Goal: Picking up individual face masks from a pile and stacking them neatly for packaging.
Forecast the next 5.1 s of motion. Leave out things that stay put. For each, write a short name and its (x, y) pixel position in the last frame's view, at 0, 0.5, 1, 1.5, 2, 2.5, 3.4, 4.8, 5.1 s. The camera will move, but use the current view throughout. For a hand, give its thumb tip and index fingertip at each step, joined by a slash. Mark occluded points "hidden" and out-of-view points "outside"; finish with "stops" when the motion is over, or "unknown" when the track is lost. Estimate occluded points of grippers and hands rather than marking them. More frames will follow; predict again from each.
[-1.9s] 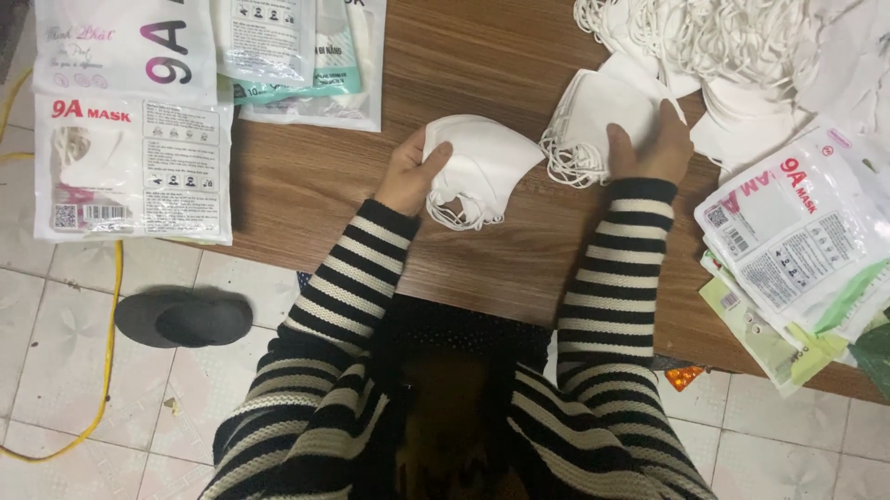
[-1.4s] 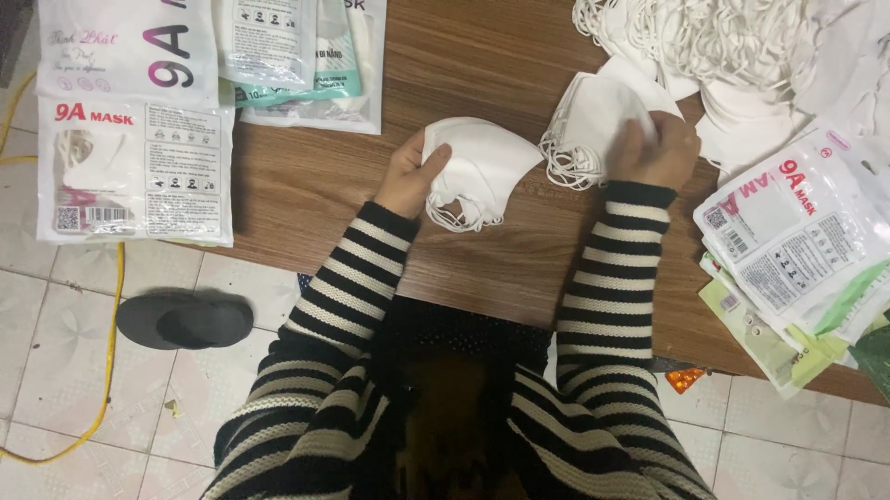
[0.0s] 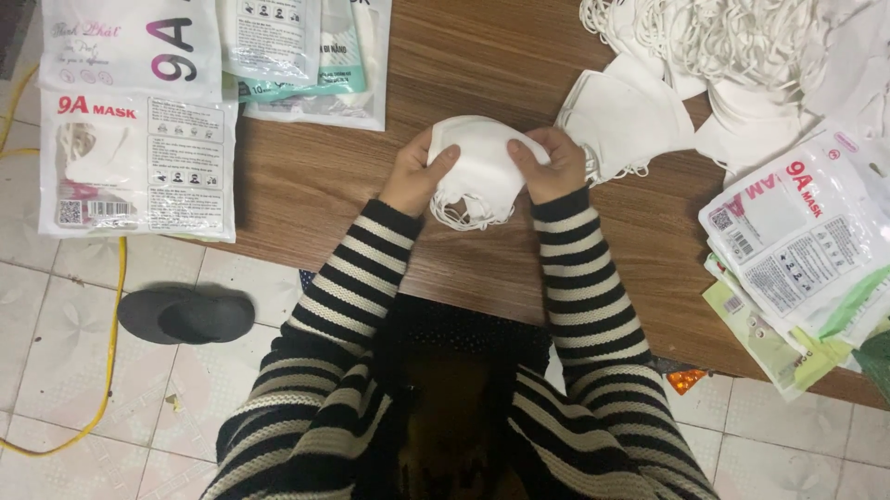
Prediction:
white face mask: (630, 118) (615, 118) (617, 116) (495, 163) (491, 166) (520, 145) (488, 174) stops
white face mask: hidden hidden hidden (621, 118) (621, 118) (621, 118) (621, 118) (614, 117) (572, 135)
left hand: (459, 141)/(464, 127) (459, 147)/(464, 125) (455, 151)/(469, 140) (460, 143)/(471, 142) (460, 145)/(462, 145) (450, 137)/(461, 145) (465, 148)/(470, 151) (462, 146)/(469, 148) (463, 141)/(470, 142)
right hand: (512, 135)/(524, 139) (624, 128)/(671, 105) (654, 114)/(660, 115) (521, 141)/(536, 130) (509, 143)/(526, 132) (572, 123)/(573, 122) (517, 143)/(521, 145) (651, 118)/(663, 105) (594, 130)/(612, 123)

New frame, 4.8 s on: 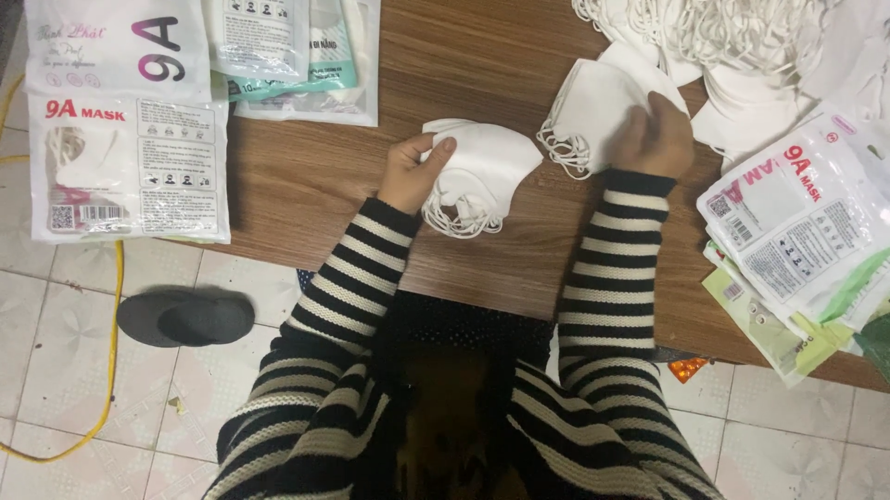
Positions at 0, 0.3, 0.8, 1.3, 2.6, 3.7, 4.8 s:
white face mask: (605, 108) (562, 128) (485, 168) (486, 166) hidden hidden hidden
white face mask: hidden hidden (612, 105) (612, 105) (531, 152) (484, 165) (483, 162)
left hand: (452, 142)/(459, 144) (453, 136)/(460, 138) (444, 122)/(467, 148) (452, 141)/(463, 142) stops
right hand: (642, 108)/(653, 95) (584, 122)/(603, 114) (512, 145)/(521, 141) (590, 104)/(595, 104) (547, 129)/(564, 124) (503, 142)/(520, 140) (625, 106)/(635, 111)

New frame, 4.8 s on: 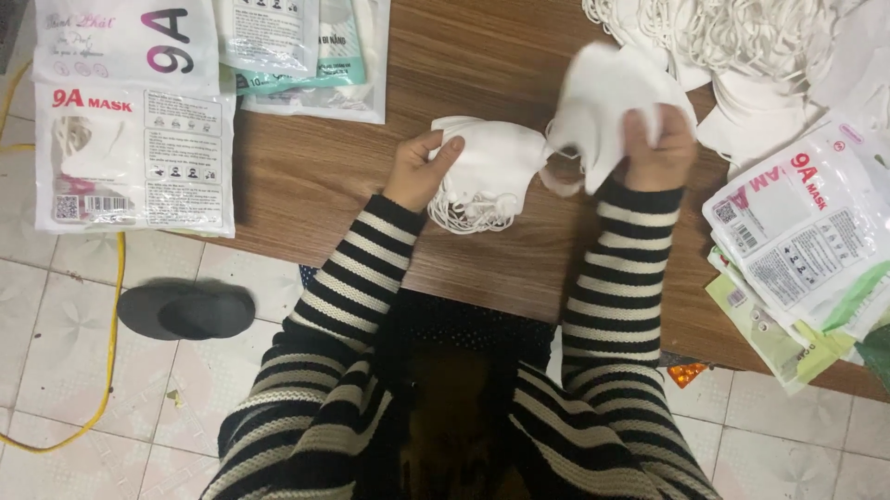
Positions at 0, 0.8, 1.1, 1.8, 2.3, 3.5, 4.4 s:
white face mask: (606, 108) (493, 163) (496, 162) (491, 162) hidden hidden hidden
white face mask: hidden (622, 109) (608, 111) (592, 126) (494, 166) (500, 164) hidden
white face mask: hidden hidden hidden hidden (639, 103) (637, 100) (498, 162)
right hand: (636, 107)/(645, 113) (512, 146)/(526, 147) (631, 108)/(660, 95) (622, 113)/(628, 116) (525, 140)/(534, 139) (668, 106)/(674, 118) (526, 145)/(536, 143)

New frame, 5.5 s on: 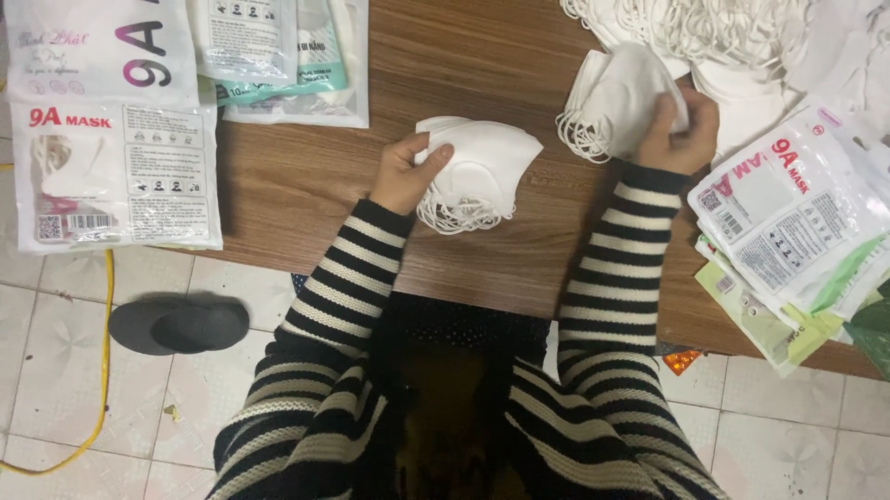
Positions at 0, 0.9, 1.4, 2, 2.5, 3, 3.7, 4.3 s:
stack of white face masks: (474, 171) (470, 171) (478, 172) (476, 175) (484, 173) (493, 169) (456, 201) (353, 194)
white face mask: (633, 97) (481, 159) (489, 165) (485, 168) (492, 165) (499, 161) hidden hidden
white face mask: hidden (616, 94) (616, 94) (615, 104) (616, 114) (652, 115) (462, 194) (344, 187)
left hand: (451, 148)/(455, 141) (458, 149)/(457, 144) (454, 149)/(456, 139) (452, 154)/(457, 149) (456, 146)/(454, 142) (460, 135)/(471, 120) (413, 178)/(424, 154) (315, 196)/(326, 170)
right hand: (672, 97)/(674, 96) (511, 132)/(519, 131) (630, 98)/(635, 100) (612, 120)/(679, 78) (643, 125)/(661, 114) (709, 115)/(707, 100) (505, 165)/(498, 168) (476, 163)/(512, 108)

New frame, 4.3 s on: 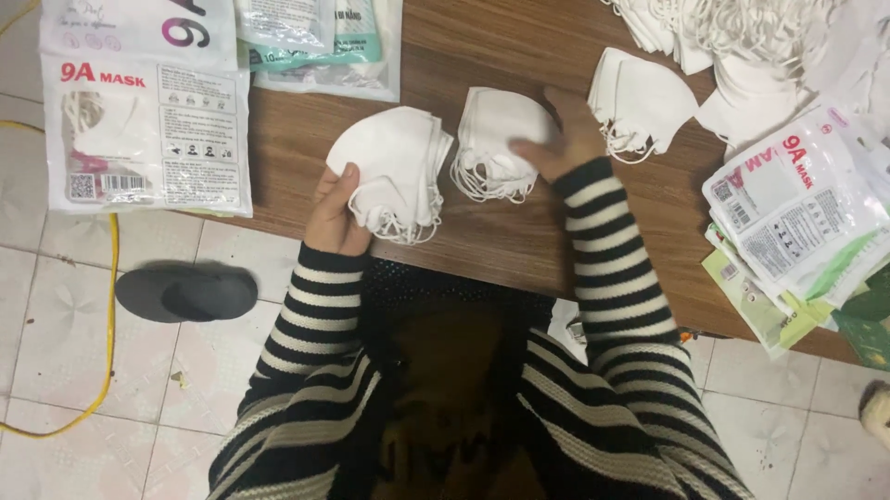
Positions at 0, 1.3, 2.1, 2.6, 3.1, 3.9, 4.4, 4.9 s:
stack of white face masks: (391, 167) (505, 169) (511, 144) (502, 151) (511, 144) (511, 147) stops
white face mask: (384, 158) (510, 161) (518, 134) hidden hidden hidden hidden hidden
white face mask: hidden (640, 95) (655, 98) (508, 149) (518, 140) (518, 142) hidden hidden
white face mask: hidden hidden hidden (653, 96) (653, 96) (655, 101) (549, 141) (524, 145)
left hand: (356, 166)/(365, 141) (475, 155)/(492, 145) (487, 125)/(497, 117) (486, 120)/(493, 120) (485, 116)/(490, 115) (486, 115)/(491, 113) (484, 115)/(491, 117) (482, 115)/(495, 120)
right hand: (508, 142)/(545, 89) (657, 106)/(690, 69) (697, 82)/(701, 82) (519, 121)/(527, 114) (642, 106)/(687, 81) (661, 96)/(680, 81) (559, 113)/(564, 109) (525, 120)/(533, 119)

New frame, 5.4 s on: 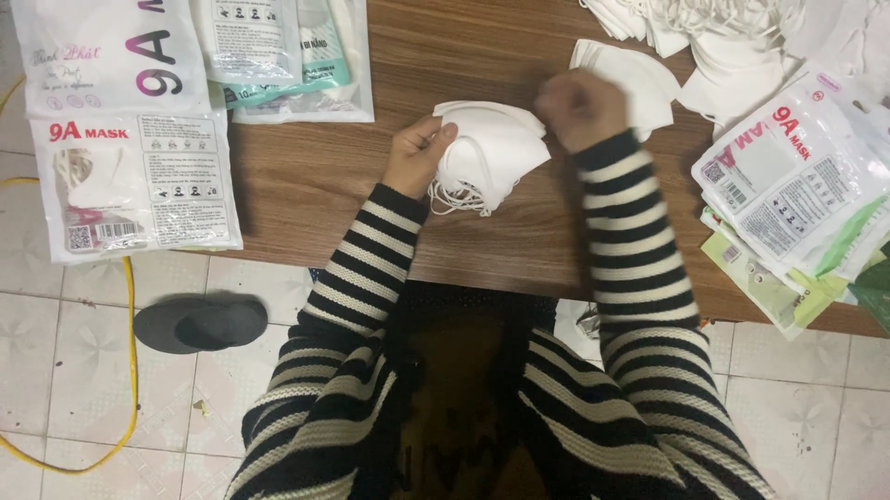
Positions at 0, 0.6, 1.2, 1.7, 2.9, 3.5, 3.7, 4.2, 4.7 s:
white face mask: (636, 83) (636, 83) (616, 85) (600, 99) (481, 156) (483, 153) (484, 153) (480, 156) hidden
white face mask: hidden hidden hidden hidden (617, 85) (617, 85) (611, 85) (616, 85) (487, 157)
right hand: (538, 100)/(544, 91) (626, 98)/(651, 60) (630, 92)/(660, 74) (628, 80)/(644, 73) (509, 113)/(517, 105) (615, 99)/(655, 65) (619, 99)/(658, 68) (649, 73)/(673, 63) (499, 132)/(513, 124)

